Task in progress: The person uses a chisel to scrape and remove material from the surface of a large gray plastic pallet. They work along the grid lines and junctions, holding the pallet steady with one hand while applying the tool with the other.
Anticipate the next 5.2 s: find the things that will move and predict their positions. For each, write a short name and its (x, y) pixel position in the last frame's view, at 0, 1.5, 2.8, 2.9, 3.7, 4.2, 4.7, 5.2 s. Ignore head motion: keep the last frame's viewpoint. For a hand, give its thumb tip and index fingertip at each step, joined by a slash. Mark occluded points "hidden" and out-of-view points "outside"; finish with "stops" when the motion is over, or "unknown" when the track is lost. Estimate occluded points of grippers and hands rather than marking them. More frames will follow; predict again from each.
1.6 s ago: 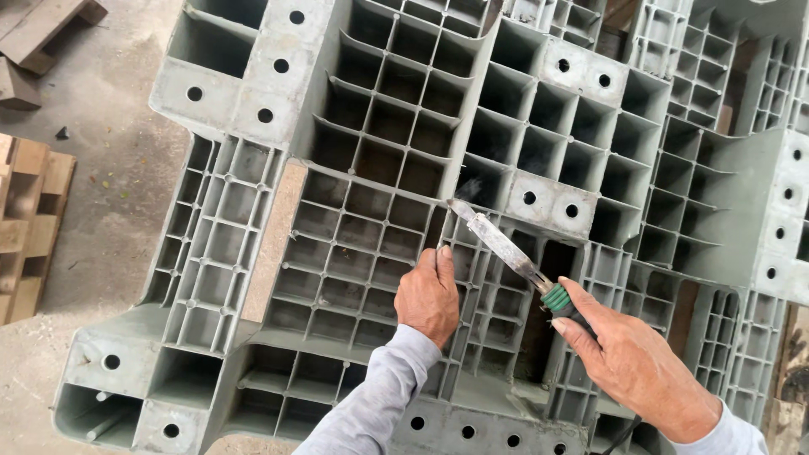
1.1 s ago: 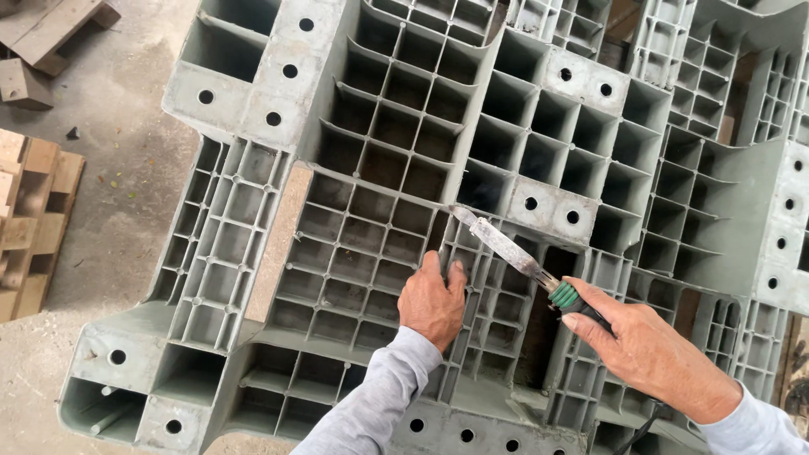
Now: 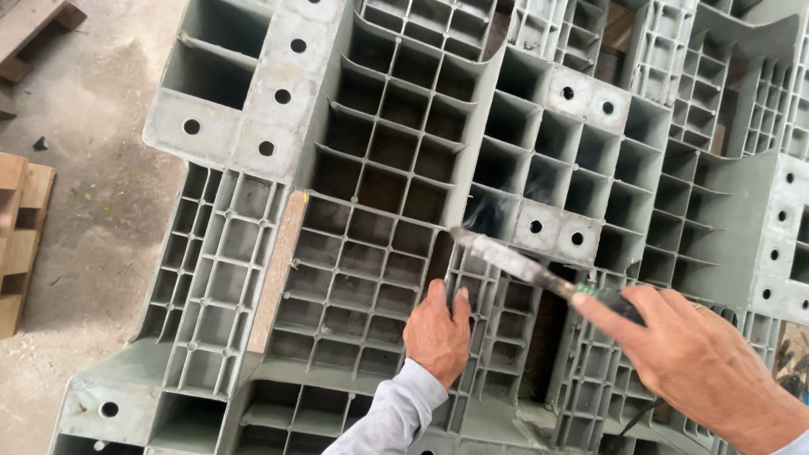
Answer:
chisel-tipped heating tool with green and black handle: (556, 286) (549, 343) (542, 334) (540, 332) (515, 349) (481, 365) (501, 358) (516, 357)
left hand: (464, 291)/(448, 301) (459, 284)/(456, 301) (448, 283)/(445, 301) (447, 284)/(444, 300) (441, 281)/(440, 297) (430, 278)/(437, 285) (433, 282)/(441, 289) (416, 282)/(430, 283)
right hand: (638, 340)/(588, 286) (575, 405)/(578, 344) (570, 399)/(568, 333) (567, 402)/(570, 332) (537, 411)/(547, 356) (492, 438)/(499, 378) (529, 432)/(526, 380) (540, 426)/(530, 374)

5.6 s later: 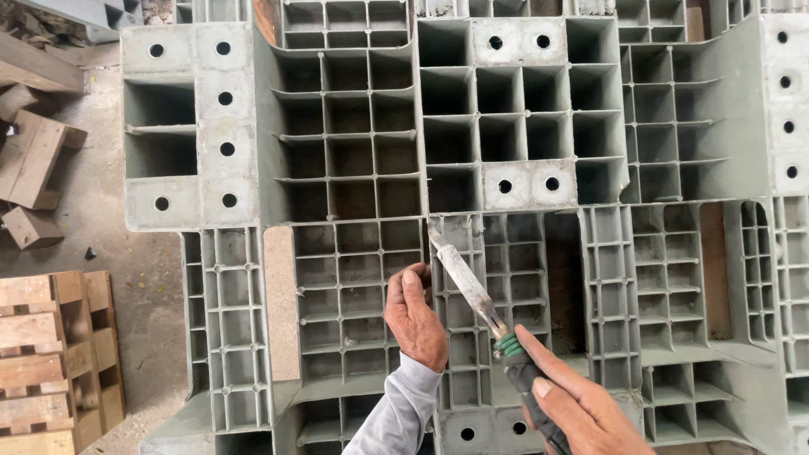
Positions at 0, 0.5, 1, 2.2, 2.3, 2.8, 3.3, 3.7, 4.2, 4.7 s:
chisel-tipped heating tool with green and black handle: (496, 325) (464, 331) (452, 333) (421, 304) (416, 304) (425, 307) (427, 300) (405, 266) (431, 299) (444, 310)
left hand: (408, 276)/(426, 269) (452, 375)/(466, 380) (442, 377)/(468, 389) (419, 392)/(376, 361) (413, 393)/(371, 339) (397, 384)/(387, 334) (432, 391)/(393, 334) (368, 336)/(346, 350) (416, 369)/(386, 340) (419, 392)/(414, 331)
right hand: (539, 380)/(521, 339) (489, 403)/(477, 350) (535, 269)/(529, 235) (480, 163)/(471, 141) stops

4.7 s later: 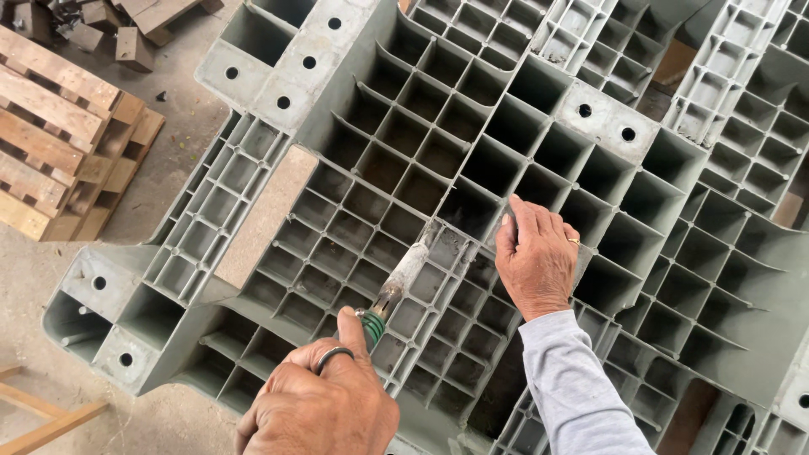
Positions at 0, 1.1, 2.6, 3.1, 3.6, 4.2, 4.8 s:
chisel-tipped heating tool with green and black handle: (382, 310) (393, 276) (407, 270) (406, 264) (404, 272) (391, 270) (402, 266)
left hand: (308, 360)/(345, 309) (326, 309)/(314, 278) (316, 365)/(314, 338) (322, 343)/(316, 320) (339, 375)/(334, 347) (316, 353)/(289, 340) (325, 351)/(315, 333)

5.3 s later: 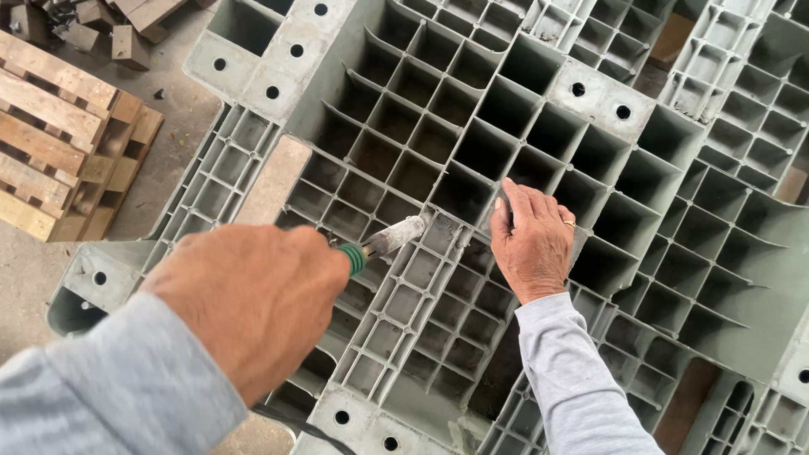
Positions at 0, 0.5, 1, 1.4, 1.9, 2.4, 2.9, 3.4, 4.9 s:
chisel-tipped heating tool with green and black handle: (365, 252) (362, 265) (367, 253) (401, 321) (545, 346) (519, 315) (514, 313) (522, 304) (509, 286)
left hand: (288, 317)/(271, 302) (287, 325)/(270, 303) (301, 310)/(285, 297) (390, 400)/(350, 328) (438, 343)/(413, 294) (426, 247)/(420, 255) (414, 245)/(414, 241) (418, 252)/(412, 261) (423, 249)/(405, 269)
right hand: (500, 204)/(506, 184) (500, 204)/(506, 184) (503, 204)/(510, 186) (498, 339)/(475, 329) (524, 389)/(517, 369) (519, 355)/(541, 322) (520, 353)/(537, 324) (526, 344)/(548, 299) (515, 328)/(528, 271)

